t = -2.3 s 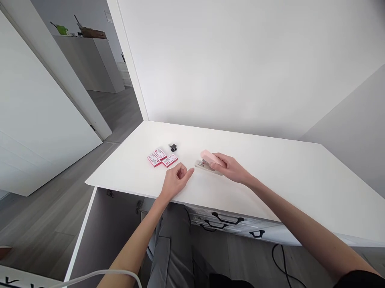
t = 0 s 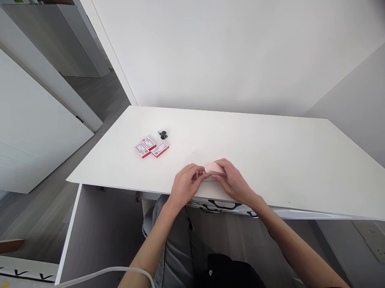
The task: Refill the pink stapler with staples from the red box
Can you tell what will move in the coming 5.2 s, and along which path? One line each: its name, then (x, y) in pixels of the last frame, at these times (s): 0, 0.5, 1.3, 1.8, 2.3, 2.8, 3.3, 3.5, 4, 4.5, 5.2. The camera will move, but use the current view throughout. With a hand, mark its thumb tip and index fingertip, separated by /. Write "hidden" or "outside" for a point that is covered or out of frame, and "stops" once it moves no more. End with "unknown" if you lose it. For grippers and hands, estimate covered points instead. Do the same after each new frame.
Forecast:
pink stapler: (214, 170) (217, 170) (228, 175) (226, 167) (228, 161) stops
red and white staple box: (159, 149) (159, 149) (159, 149) (159, 149) (160, 147) (176, 162) (198, 173) (204, 175) (206, 176) (209, 176) (212, 167)
left hand: (207, 174)/(205, 175) (209, 177)/(209, 174) (214, 182)/(211, 176) (209, 175)/(206, 163) (167, 152)/(161, 145) (179, 164)/(175, 160) (202, 179)/(197, 166) (209, 181)/(204, 169) (210, 181)/(206, 169) (209, 182)/(206, 170) (200, 172)/(202, 166)
right hand: (213, 174)/(212, 167) (217, 174)/(216, 166) (242, 178)/(241, 169) (242, 172)/(242, 164) (244, 167)/(244, 160) (263, 173)/(267, 163) (229, 190)/(224, 190) (227, 187)/(222, 185) (224, 184)/(220, 182) (219, 176)/(223, 171) (228, 171)/(226, 170)

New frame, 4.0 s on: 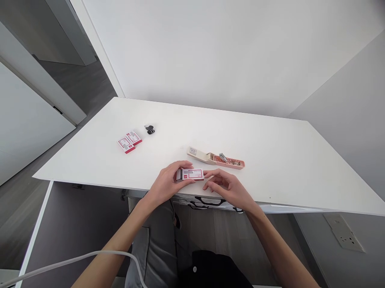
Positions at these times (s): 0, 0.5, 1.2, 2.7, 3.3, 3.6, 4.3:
red and white staple box: (192, 174) (194, 174) (198, 165) (193, 167) (203, 160) (199, 168) (197, 172)
left hand: (195, 179)/(191, 167) (194, 180)/(192, 167) (185, 170)/(188, 163) (179, 168)/(186, 164) (183, 166)/(185, 161) (182, 165)/(185, 165) (188, 170)/(187, 171)
right hand: (209, 182)/(205, 180) (204, 173)/(208, 169) (213, 169)/(210, 168) (208, 170)/(204, 169) (215, 164)/(220, 162) (210, 170)/(214, 165) (209, 173)/(209, 165)

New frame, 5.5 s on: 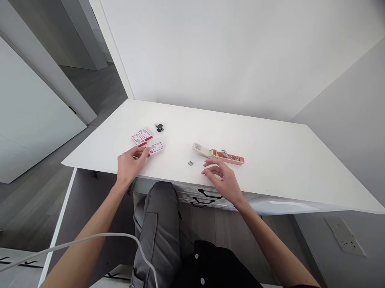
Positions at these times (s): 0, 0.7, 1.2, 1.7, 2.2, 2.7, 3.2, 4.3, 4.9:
red and white staple box: (155, 149) (150, 142) stops
small strip of metal staples: (191, 163) (191, 163) (191, 162) (208, 156) (215, 155) (222, 159) (227, 158) (226, 148) (222, 148)
left hand: (150, 149)/(149, 154) (151, 150)/(138, 146) (157, 151)/(152, 151) (210, 158)/(210, 156) (216, 154)/(212, 155) (222, 160)/(219, 162) (222, 157)/(220, 150) (202, 160)/(202, 147) (202, 160)/(201, 148)
right hand: (206, 169)/(205, 164) (189, 166)/(191, 159) (192, 162)/(191, 163) (210, 153)/(206, 163) (216, 157)/(212, 153) (224, 161)/(220, 161) (229, 158)/(225, 157) (226, 148)/(225, 150) (224, 149)/(222, 150)

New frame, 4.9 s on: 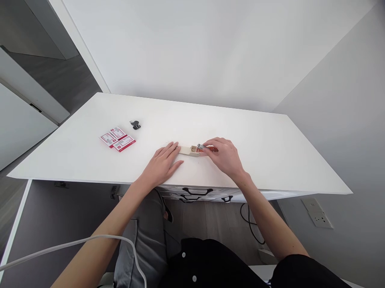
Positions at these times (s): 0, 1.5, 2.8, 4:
pink stapler: (194, 150) (197, 150) (186, 148) (186, 150)
left hand: (182, 162)/(181, 147) (181, 162)/(181, 149) (176, 162)/(175, 146) (129, 155)/(123, 140)
right hand: (204, 148)/(203, 149) (202, 145)/(203, 141) (180, 147)/(183, 145) (190, 161)/(194, 156)

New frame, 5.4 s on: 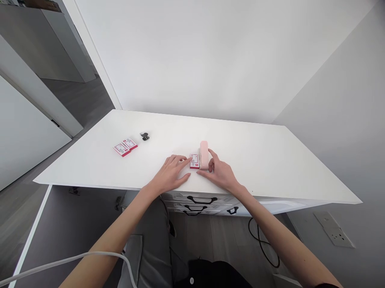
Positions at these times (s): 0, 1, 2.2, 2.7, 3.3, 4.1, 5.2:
pair of red and white staple boxes: (126, 146) (128, 149) (196, 156) stops
black binder clips: (145, 136) (145, 136) (145, 136) (145, 136) (145, 136) (188, 146) (196, 148)
left hand: (189, 173)/(194, 159) (137, 151)/(125, 140) (206, 167)/(208, 145) (198, 168)/(194, 143) (179, 146)/(175, 136) (176, 155)/(189, 142) (181, 157)/(190, 139)
right hand: (199, 171)/(208, 151) (207, 169)/(213, 149) (207, 168)/(206, 156) stops

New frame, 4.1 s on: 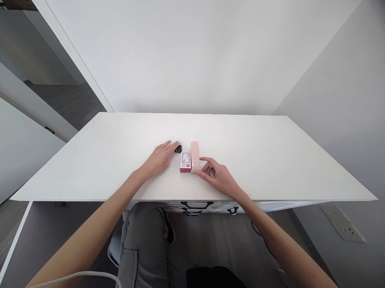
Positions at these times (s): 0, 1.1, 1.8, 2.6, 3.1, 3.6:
pink stapler: (195, 157) (196, 158) (193, 160) (202, 158) (216, 156) (246, 152)
red and white staple box: (185, 171) (185, 171) (185, 171) (192, 172) (207, 169) (238, 164)
pair of red and white staple boxes: (186, 161) (186, 161) (186, 161) (189, 163) (204, 161) (236, 156)
black binder clips: (178, 149) (186, 151) (186, 151) (186, 152) (199, 151) (228, 147)
left hand: (165, 160)/(179, 144) (170, 163)/(179, 141) (124, 160)/(128, 149) stops
right hand: (197, 172)/(198, 161) (197, 173)/(198, 162) (147, 192)/(148, 170) (158, 155)/(174, 144) (173, 153)/(186, 142) (203, 148)/(212, 138)

